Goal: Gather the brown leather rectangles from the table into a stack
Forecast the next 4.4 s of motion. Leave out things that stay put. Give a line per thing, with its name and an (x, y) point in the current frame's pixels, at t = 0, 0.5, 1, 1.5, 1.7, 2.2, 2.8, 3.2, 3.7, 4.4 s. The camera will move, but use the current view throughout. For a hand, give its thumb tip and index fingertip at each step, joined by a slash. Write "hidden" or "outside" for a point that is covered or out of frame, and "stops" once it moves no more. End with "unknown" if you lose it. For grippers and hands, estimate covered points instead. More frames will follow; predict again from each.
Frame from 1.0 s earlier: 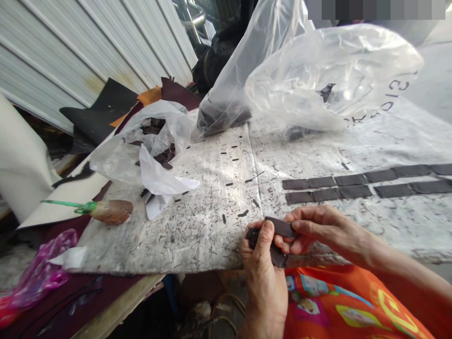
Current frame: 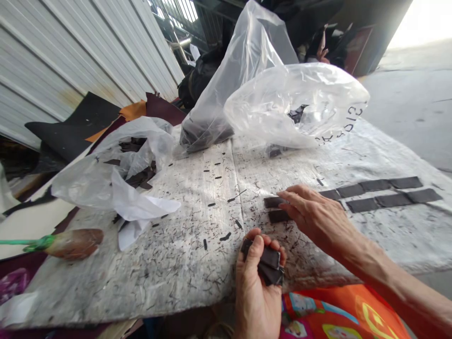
stack of brown leather rectangles: (267, 262) (266, 262) (266, 260) (267, 262) (263, 265) (271, 278) (248, 280) (259, 281) (253, 279) (250, 276)
brown leather rectangle: (274, 202) (274, 202) (273, 203) (269, 226) (275, 247) (276, 253) (285, 271) (290, 276) (284, 276) (282, 270)
brown leather rectangle: (275, 203) (275, 203) (272, 205) (267, 227) (274, 249) (276, 257) (286, 275) (291, 280) (284, 280) (282, 276)
left hand: (260, 239)/(256, 234) (263, 238)/(259, 235) (264, 238)/(260, 235) (265, 237)/(266, 236) (268, 241)/(271, 252) (268, 249)/(272, 263) (277, 270)/(275, 266) (287, 274)/(285, 284) (280, 271)/(279, 281) (277, 268)/(274, 277)
right hand: (286, 206)/(279, 202) (280, 204)/(283, 202) (281, 200)/(284, 203) (273, 229)/(284, 232) (275, 241)/(282, 246) (285, 260)/(295, 264) (289, 275)/(297, 275) (294, 282)/(299, 285) (287, 273)/(298, 291) (284, 282)/(297, 293)

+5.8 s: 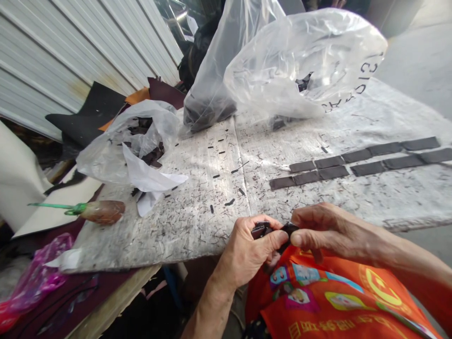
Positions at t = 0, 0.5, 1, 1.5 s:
brown leather rectangle: (288, 232) (288, 251) (287, 242) (290, 227)
brown leather rectangle: (288, 234) (288, 253) (287, 244) (290, 228)
left hand: (292, 235)/(283, 237) (297, 243)/(288, 246) (292, 236)/(284, 237) (272, 207)/(278, 213)
right hand: (289, 241)/(309, 251) (283, 239)/(306, 257) (286, 230)/(299, 253) (292, 217)/(308, 237)

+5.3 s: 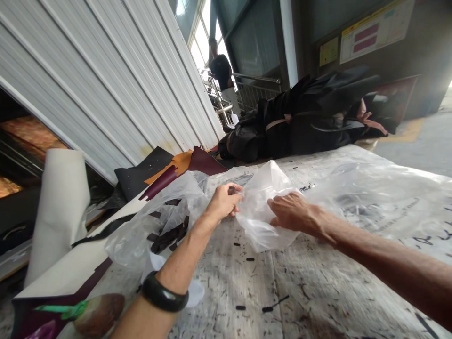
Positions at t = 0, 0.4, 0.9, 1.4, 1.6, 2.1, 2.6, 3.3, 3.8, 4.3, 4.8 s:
stack of brown leather rectangles: (232, 192) (190, 192) (200, 206) (204, 205) (209, 198) (214, 195) (219, 196) (221, 194) (218, 189) (244, 197) (265, 203)
clear plastic bag of leather pieces: (263, 205) (249, 195) (248, 199) (256, 200) (262, 205) (267, 205) (268, 205) (269, 204) (266, 203) (274, 194) (267, 206)
left hand: (245, 190)/(243, 191) (210, 179)/(209, 169) (218, 193)/(215, 185) (222, 191)/(219, 185) (227, 185)/(224, 179) (235, 182)/(230, 177) (236, 182)/(232, 178) (237, 182)/(233, 178) (237, 182)/(232, 179) (299, 205)/(304, 208) (273, 204)/(274, 201)

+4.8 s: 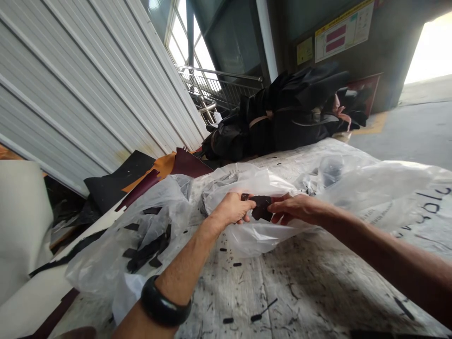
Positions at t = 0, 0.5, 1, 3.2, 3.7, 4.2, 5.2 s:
stack of brown leather rectangles: (249, 204) (243, 209) (244, 210) (249, 221) (254, 221) (259, 221) (265, 233)

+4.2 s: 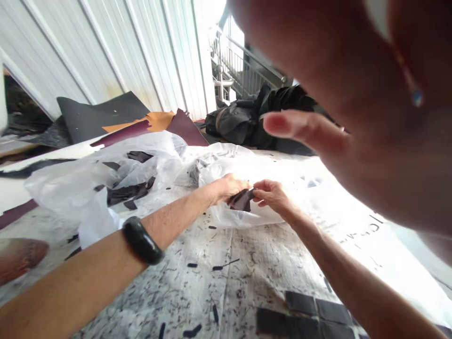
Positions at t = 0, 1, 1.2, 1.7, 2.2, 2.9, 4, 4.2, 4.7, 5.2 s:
stack of brown leather rectangles: (241, 200) (244, 210) (239, 182) stops
brown leather rectangle: (272, 322) (272, 322) (272, 322) (272, 322) (272, 322) (272, 323) outside outside outside outside
left hand: (256, 184)/(254, 185) (255, 206)/(254, 204) (258, 233)/(263, 227) (238, 212)/(245, 204) (235, 271)/(240, 271) outside outside outside outside outside
right hand: (252, 186)/(250, 185) (281, 205)/(274, 200) (326, 211)/(316, 208) (326, 221)/(315, 215) outside/(290, 329) (282, 329)/(280, 329) outside outside outside outside

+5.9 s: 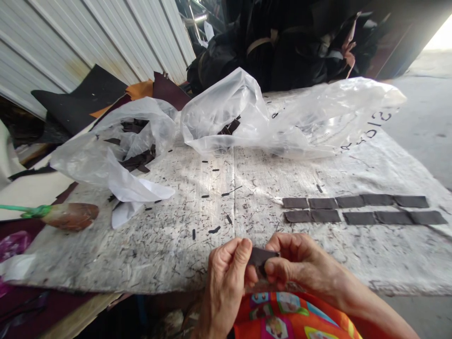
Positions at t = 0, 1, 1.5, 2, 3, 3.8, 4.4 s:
brown leather rectangle: (262, 259) (264, 261) (268, 270) (268, 271) (276, 266) (288, 276) (283, 277)
left hand: (251, 238)/(250, 274) (267, 259)/(260, 274) (264, 266)/(264, 289) (255, 258)/(261, 296) (276, 268)/(265, 289) (276, 264)/(272, 288) (262, 257)/(267, 288)
right hand: (265, 268)/(274, 269) (273, 260)/(274, 276) (274, 266)/(278, 281) (277, 265)/(280, 281) (285, 261)/(289, 283) (295, 259)/(292, 290) (297, 259)/(293, 294)

